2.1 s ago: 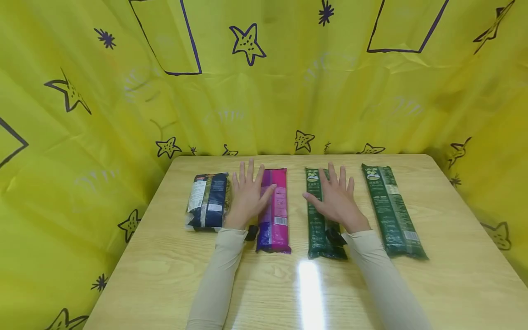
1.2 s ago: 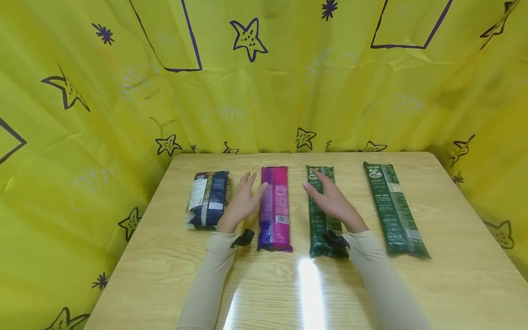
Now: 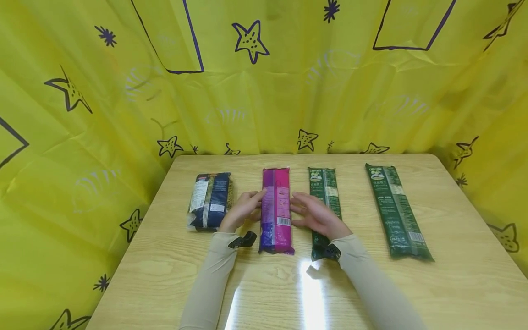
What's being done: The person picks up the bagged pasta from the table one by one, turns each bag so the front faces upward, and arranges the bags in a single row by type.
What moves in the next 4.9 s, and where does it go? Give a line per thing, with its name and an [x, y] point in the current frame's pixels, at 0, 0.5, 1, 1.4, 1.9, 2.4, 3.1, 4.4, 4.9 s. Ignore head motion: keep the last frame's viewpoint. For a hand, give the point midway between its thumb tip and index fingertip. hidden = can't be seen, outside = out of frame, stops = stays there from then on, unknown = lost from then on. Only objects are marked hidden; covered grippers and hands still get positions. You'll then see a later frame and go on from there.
pink and purple spaghetti bag: [276, 209] [277, 209] [277, 209] [278, 211] [279, 210] [281, 210] [282, 208] [289, 206] [288, 204]
left hand: [267, 192] [269, 193] [272, 193] [272, 193] [274, 192] [273, 194] [276, 196] [286, 198] [286, 198]

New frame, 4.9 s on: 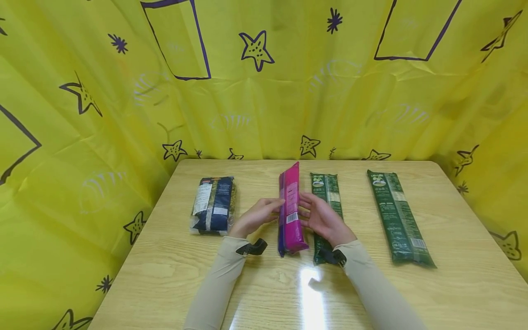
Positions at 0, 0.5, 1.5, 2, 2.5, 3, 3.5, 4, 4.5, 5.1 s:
pink and purple spaghetti bag: [290, 208] [284, 207] [276, 207] [274, 208] [274, 207] [272, 207] [272, 207] [274, 207] [276, 206] [278, 205]
left hand: [289, 202] [286, 202] [282, 203] [277, 202] stops
right hand: [303, 194] [296, 196] [289, 201] [287, 203] [289, 203] [290, 204] [290, 204] [293, 203] [295, 202] [298, 201]

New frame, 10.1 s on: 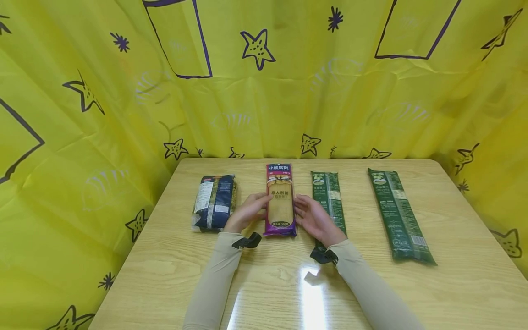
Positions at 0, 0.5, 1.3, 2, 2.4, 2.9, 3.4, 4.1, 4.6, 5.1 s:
left hand: [274, 196] [274, 194] [283, 175] [311, 186] [316, 193] [322, 199] [328, 202] stops
right hand: [300, 197] [305, 194] [336, 167] [346, 175] [345, 181] stops

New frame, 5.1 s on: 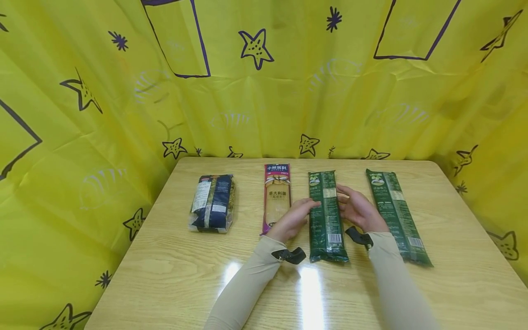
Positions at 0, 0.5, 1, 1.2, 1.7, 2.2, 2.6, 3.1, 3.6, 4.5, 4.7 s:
green spaghetti bag: [326, 214] [326, 214] [332, 213] [335, 211] [337, 211] [334, 209] [333, 208] [331, 208] [327, 207] [320, 206] [320, 206]
left hand: [325, 204] [324, 204] [328, 207] [330, 208] stops
right hand: [341, 185] [344, 187] [350, 185] [352, 184] [354, 181] [347, 179] [343, 180] [336, 180] [333, 180] [327, 185] [327, 185]

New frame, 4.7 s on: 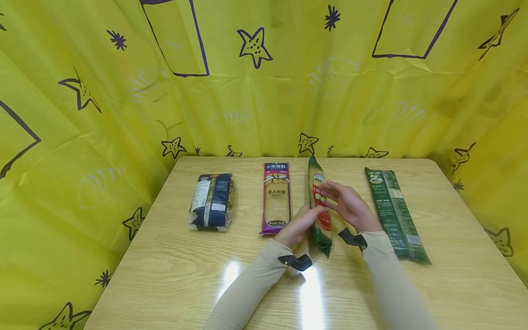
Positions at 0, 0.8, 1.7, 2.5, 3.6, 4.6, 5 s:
left hand: [332, 206] [331, 204] [329, 202] [326, 200] [324, 199] stops

